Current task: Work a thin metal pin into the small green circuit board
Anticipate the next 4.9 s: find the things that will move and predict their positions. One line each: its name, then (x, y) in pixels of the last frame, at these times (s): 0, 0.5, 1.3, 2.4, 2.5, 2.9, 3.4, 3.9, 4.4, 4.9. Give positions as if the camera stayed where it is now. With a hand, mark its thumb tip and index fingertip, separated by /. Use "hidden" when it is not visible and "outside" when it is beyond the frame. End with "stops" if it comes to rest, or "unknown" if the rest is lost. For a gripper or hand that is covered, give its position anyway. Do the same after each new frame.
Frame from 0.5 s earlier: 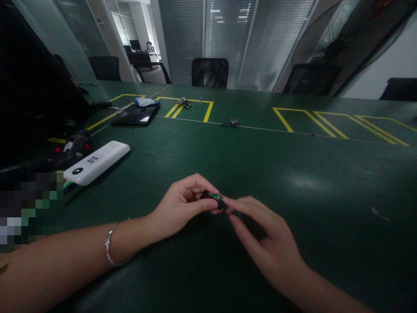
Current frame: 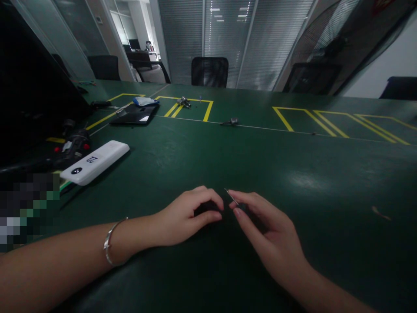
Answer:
small green circuit board: hidden hidden hidden (225, 213) (225, 213) (225, 214) (219, 210) (218, 207) (212, 198) (212, 194)
thin metal pin tool with dark handle: (238, 205) (236, 205) (231, 207) (238, 211) (238, 210) (236, 213) (236, 216) (241, 210) (234, 206) (232, 210)
small black plastic casing: hidden hidden (213, 216) (219, 212) (219, 212) (219, 211) (215, 207) (216, 204) (207, 199) (205, 193)
left hand: (221, 217)/(225, 213) (222, 221)/(230, 216) (226, 245)/(224, 210) (225, 233)/(227, 206) (225, 234)/(227, 206) (226, 230)/(230, 207) (217, 215)/(228, 205) (217, 211)/(229, 203) (218, 205)/(230, 193) (215, 200)/(222, 194)
right hand: (238, 212)/(227, 193) (235, 211)/(225, 195) (231, 229)/(221, 211) (230, 220)/(227, 206) (230, 221)/(225, 205) (229, 222)/(224, 207) (229, 223)/(222, 206) (233, 216)/(227, 205) (235, 216)/(223, 198) (235, 217)/(220, 201)

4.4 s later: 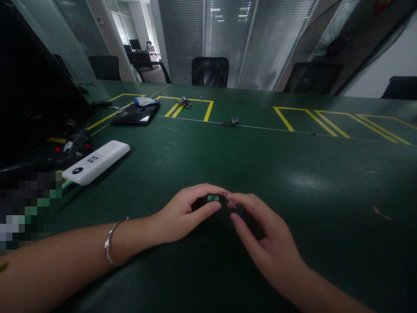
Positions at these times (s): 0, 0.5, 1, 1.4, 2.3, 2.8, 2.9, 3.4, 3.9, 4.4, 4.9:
small green circuit board: (213, 198) (213, 194) (213, 195) (215, 197) (222, 210) (216, 195) (214, 193) (216, 196) (218, 198) (220, 205) (222, 211)
small black plastic casing: (208, 199) (206, 193) (206, 194) (209, 196) (220, 205) (209, 193) (207, 191) (209, 194) (211, 195) hidden hidden
left hand: (219, 206)/(231, 194) (216, 200)/(223, 194) (219, 204)/(225, 197) (220, 206)/(226, 197) (223, 218)/(232, 199) (219, 201)/(220, 191) (218, 200)/(216, 189) (218, 203)/(219, 194) (220, 202)/(217, 194) (223, 221)/(227, 215) (227, 224)/(221, 211)
right hand: (236, 216)/(224, 198) (236, 218)/(221, 202) (235, 220)/(220, 205) (234, 220)/(221, 206) (234, 217)/(225, 208) (236, 220)/(222, 203) (236, 221)/(221, 204) (235, 222)/(220, 205) (237, 222)/(222, 204) stops

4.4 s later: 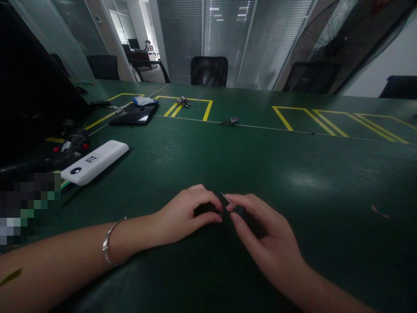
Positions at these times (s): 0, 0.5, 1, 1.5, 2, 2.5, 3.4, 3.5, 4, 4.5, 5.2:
small green circuit board: (219, 204) (221, 210) (224, 208) (226, 206) (227, 206) (226, 209) (218, 205) (218, 203) (210, 195) stops
small black plastic casing: hidden hidden hidden (218, 199) (220, 203) (219, 208) (216, 201) (216, 201) (204, 196) (205, 194) (206, 193)
left hand: (222, 220)/(227, 214) (226, 223)/(220, 210) (226, 243)/(222, 216) (220, 213)/(224, 192) (222, 222)/(229, 192) (224, 228)/(227, 200) (218, 213)/(228, 201) (218, 213)/(227, 201) (217, 202)/(228, 189) (215, 202)/(222, 195) (218, 203)/(224, 195)
right hand: (235, 215)/(223, 200) (235, 217)/(223, 200) (231, 223)/(217, 202) (234, 214)/(230, 193) (234, 214)/(228, 195) (231, 218)/(224, 198) (233, 218)/(228, 200) (234, 217)/(229, 198) (233, 217)/(219, 200) stops

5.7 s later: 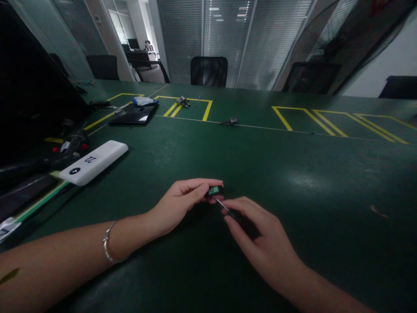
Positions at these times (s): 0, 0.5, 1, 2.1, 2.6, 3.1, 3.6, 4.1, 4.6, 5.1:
small green circuit board: (214, 190) (217, 197) (212, 188) hidden hidden hidden (224, 206) (222, 208) (217, 206) (215, 198)
thin metal pin tool with dark handle: (229, 210) (230, 208) (230, 211) (233, 205) (232, 202) (230, 203) (236, 202) (232, 205) (230, 213) (235, 208)
small black plastic casing: (220, 190) (214, 195) (205, 185) hidden hidden (211, 215) (216, 206) (215, 208) (217, 202) (218, 196)
left hand: (210, 187)/(222, 183) (217, 209)/(225, 183) (212, 194)/(212, 180) (215, 205)/(220, 204) (218, 214)/(226, 215) (225, 239)/(215, 210) (220, 224)/(223, 199) (223, 228)/(222, 202) (218, 212)/(225, 199) (216, 203)/(225, 192)
right hand: (228, 218)/(218, 208) (228, 215)/(219, 206) (232, 219)/(217, 202) (233, 213)/(222, 196) (231, 215)/(220, 199) (228, 221)/(216, 201) (230, 213)/(225, 194) (227, 216)/(222, 198) (223, 227)/(219, 206) (229, 219)/(225, 202)

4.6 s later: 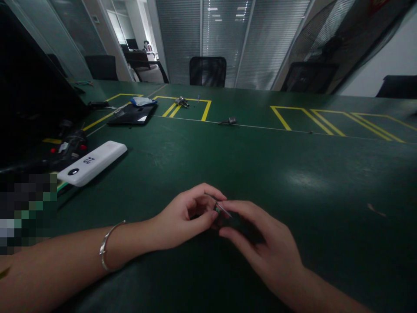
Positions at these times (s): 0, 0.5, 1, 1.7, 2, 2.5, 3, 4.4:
small green circuit board: (218, 209) (216, 201) (208, 195) (211, 194) (214, 199) (218, 193) (218, 198) (218, 201)
thin metal pin tool with dark handle: (231, 217) (237, 211) (233, 208) (231, 210) (233, 212) (231, 212) (232, 213) (235, 209)
small black plastic casing: (218, 205) (219, 199) (203, 196) (204, 193) (207, 196) hidden hidden (210, 197)
left hand: (219, 216)/(226, 202) (217, 206)/(226, 194) (214, 200)/(227, 192) (214, 200)/(222, 192) (216, 204)/(223, 198) (210, 190)/(223, 186) (219, 214)/(225, 187) (216, 204)/(218, 198)
right hand: (224, 230)/(220, 209) (230, 222)/(227, 205) (233, 217)/(222, 201) (234, 219)/(219, 203) (235, 220)/(220, 204) (232, 220)/(220, 205) (231, 222)/(221, 208) (235, 217)/(223, 203)

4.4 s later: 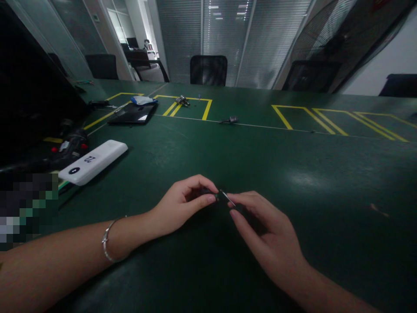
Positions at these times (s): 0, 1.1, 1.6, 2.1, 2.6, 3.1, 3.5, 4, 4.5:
small green circuit board: (218, 197) (220, 210) (221, 213) (226, 208) (224, 213) (223, 213) (217, 208) (214, 195) (210, 189)
thin metal pin tool with dark handle: (235, 205) (233, 201) (229, 205) (237, 204) (232, 213) (231, 214) (234, 210) (232, 205) (231, 205)
small black plastic casing: (210, 193) (209, 212) (212, 216) (219, 205) (219, 212) (219, 210) (220, 205) hidden hidden
left hand: (215, 200)/(218, 194) (228, 238)/(217, 206) (222, 233)/(218, 210) (220, 226)/(228, 197) (220, 234)/(234, 208) (221, 223)/(233, 204) (218, 215)/(229, 204) (215, 199)/(225, 191) (214, 196)/(222, 187)
right hand: (235, 213)/(223, 199) (230, 219)/(220, 199) (227, 222)/(216, 203) (229, 216)/(226, 197) (226, 223)/(219, 205) (225, 224)/(218, 208) (229, 220)/(224, 206) (231, 213)/(221, 198) (233, 213)/(219, 197)

